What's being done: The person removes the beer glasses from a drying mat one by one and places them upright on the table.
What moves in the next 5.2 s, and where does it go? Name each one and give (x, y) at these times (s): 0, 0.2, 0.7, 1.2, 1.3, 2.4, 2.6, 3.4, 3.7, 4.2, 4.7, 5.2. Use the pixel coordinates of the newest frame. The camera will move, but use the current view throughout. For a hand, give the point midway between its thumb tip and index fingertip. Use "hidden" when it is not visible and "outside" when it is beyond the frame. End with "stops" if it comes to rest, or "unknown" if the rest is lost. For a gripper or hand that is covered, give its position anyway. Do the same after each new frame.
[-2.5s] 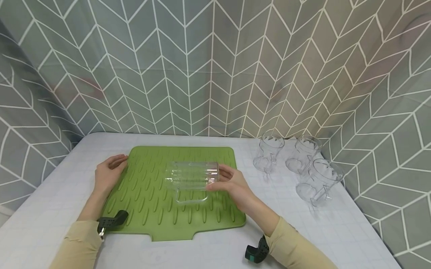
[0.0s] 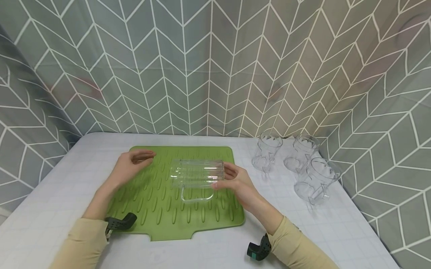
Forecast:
clear glass beer mug: (197, 174) (198, 173) (200, 172) (201, 171) (201, 171) (202, 169) (203, 168) (204, 168) (204, 168) (203, 169) stops
left hand: (149, 156) (158, 160) (174, 171) (181, 177) (181, 178) (181, 177) (180, 176) (181, 174) (181, 173) (182, 172) (184, 173) (189, 177)
right hand: (213, 174) (214, 174) (216, 172) (217, 171) (217, 171) (218, 170) (217, 170) (213, 175) (211, 177) (209, 180) (207, 183) (205, 185)

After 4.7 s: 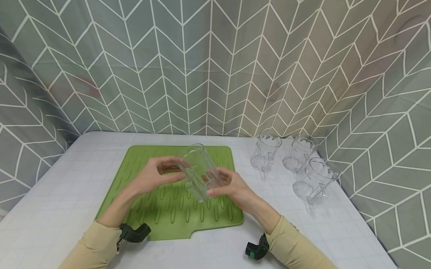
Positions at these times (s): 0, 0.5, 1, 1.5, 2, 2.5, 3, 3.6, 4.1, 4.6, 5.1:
clear glass beer mug: (201, 170) (201, 171) (204, 173) (208, 177) (208, 177) (209, 178) stops
left hand: (183, 172) (188, 176) (191, 178) (193, 180) (195, 182) (195, 182) (195, 181) (174, 162) (143, 151) (126, 152) (117, 157)

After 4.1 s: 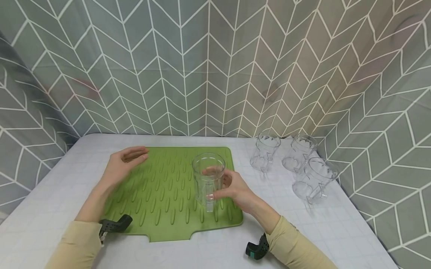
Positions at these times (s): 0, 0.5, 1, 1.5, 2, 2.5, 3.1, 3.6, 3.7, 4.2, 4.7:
clear glass beer mug: (209, 179) (209, 180) (210, 180) (210, 180) (215, 181) (220, 182) (227, 182) (238, 182) (240, 181) (250, 180) (261, 180)
left hand: (142, 152) (125, 154) (116, 158) stops
right hand: (205, 185) (206, 185) (206, 185) (207, 186) (212, 186) (217, 187) (225, 186) (235, 185) (237, 185) (248, 184) (259, 184)

